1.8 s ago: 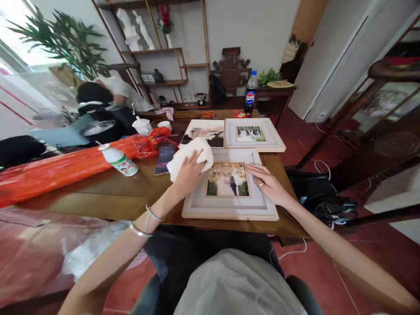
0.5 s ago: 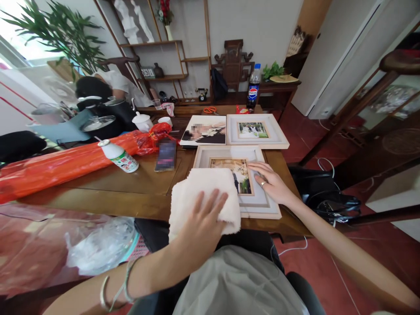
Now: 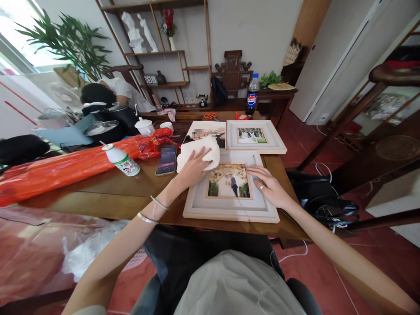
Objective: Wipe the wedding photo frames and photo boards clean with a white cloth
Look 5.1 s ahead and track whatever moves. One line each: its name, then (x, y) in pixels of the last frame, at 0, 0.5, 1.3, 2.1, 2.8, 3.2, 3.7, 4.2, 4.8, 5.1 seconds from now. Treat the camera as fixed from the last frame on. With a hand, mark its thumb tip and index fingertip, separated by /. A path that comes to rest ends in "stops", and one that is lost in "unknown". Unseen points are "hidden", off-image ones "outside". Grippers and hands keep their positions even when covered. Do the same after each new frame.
white fluffy cloth: (198, 156) (203, 199) (203, 207) (212, 188) (216, 158) (243, 204) (197, 198) (193, 173) (219, 159) (226, 159)
left hand: (206, 168)/(211, 164) (207, 224)/(217, 220) (210, 230)/(221, 226) (220, 207)/(230, 204) (228, 173)/(233, 168) (263, 232)/(262, 225) (212, 223)/(219, 220) (202, 188)/(208, 182) (227, 171)/(235, 171) (231, 172)/(240, 172)

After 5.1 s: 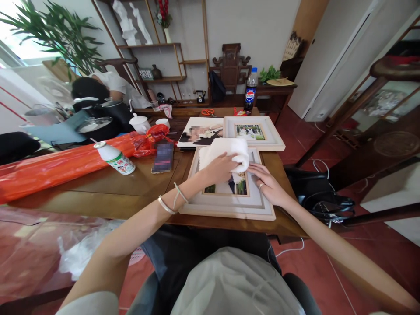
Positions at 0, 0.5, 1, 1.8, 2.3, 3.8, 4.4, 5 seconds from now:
white fluffy cloth: (224, 156) (197, 156) (232, 154) (201, 164) (192, 174) (200, 173) (202, 154) (210, 193)
left hand: (229, 170)/(238, 169) (204, 167)/(209, 168) (234, 166)/(242, 168) (212, 177)/(219, 174) (187, 188)/(202, 186) (211, 191)/(216, 184) (212, 170)/(214, 163) (219, 218)/(224, 212)

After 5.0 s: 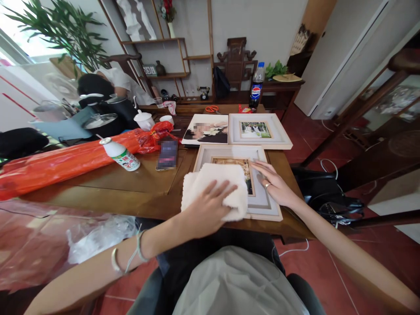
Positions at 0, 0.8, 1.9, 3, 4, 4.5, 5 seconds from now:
white fluffy cloth: (215, 192) (229, 212) (229, 192) (201, 196) (211, 155) (229, 153) (199, 156)
left hand: (224, 218)/(228, 211) (240, 246)/(241, 237) (249, 208)/(249, 199) (225, 221)/(222, 214) (221, 166)/(225, 166) (236, 166)/(241, 167) (206, 170)/(213, 169)

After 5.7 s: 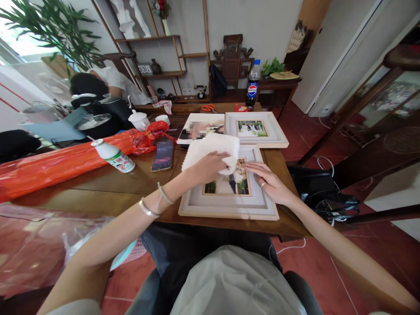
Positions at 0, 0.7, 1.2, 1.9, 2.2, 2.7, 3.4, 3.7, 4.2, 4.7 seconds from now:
white fluffy cloth: (212, 155) (199, 151) (200, 195) (205, 187) (203, 179) (204, 175) (209, 161) (219, 160) (220, 186) (239, 199)
left hand: (216, 170)/(223, 172) (212, 166)/(213, 160) (215, 225)/(220, 216) (215, 210)/(219, 207) (215, 200)/(217, 195) (216, 197)/(220, 191) (225, 171)/(227, 165) (231, 179)/(233, 173) (240, 207)/(239, 196) (267, 228)/(259, 218)

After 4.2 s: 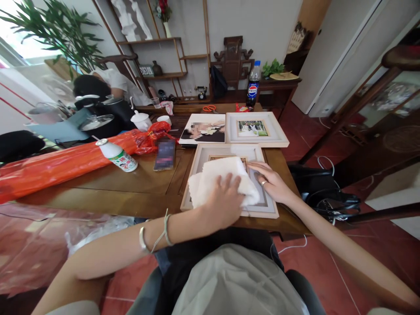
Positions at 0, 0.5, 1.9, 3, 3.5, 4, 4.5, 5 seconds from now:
white fluffy cloth: (222, 185) (241, 197) (215, 188) (191, 173) (197, 172) (233, 155) (201, 158) (233, 156)
left hand: (242, 204)/(241, 195) (269, 225)/(261, 216) (229, 212)/(226, 209) (199, 192)/(205, 185) (211, 187)/(211, 179) (249, 162)/(245, 162) (211, 167)/(213, 165) (243, 169)/(247, 167)

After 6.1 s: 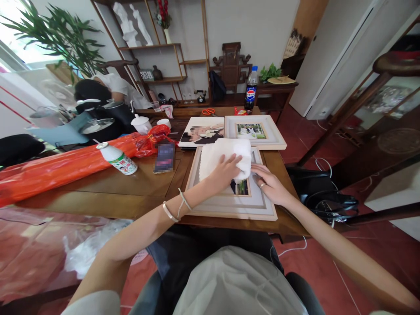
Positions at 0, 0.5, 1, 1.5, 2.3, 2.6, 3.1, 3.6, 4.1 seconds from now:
white fluffy cloth: (225, 160) (230, 199) (214, 163) (218, 196) (198, 204) (194, 168) (200, 171) (198, 159) (203, 197)
left hand: (228, 174)/(238, 173) (245, 226)/(246, 216) (228, 180)/(230, 177) (236, 216)/(236, 207) (201, 231)/(215, 226) (192, 185)/(207, 184) (212, 189)/(215, 185) (210, 175)/(209, 171) (217, 222)/(221, 213)

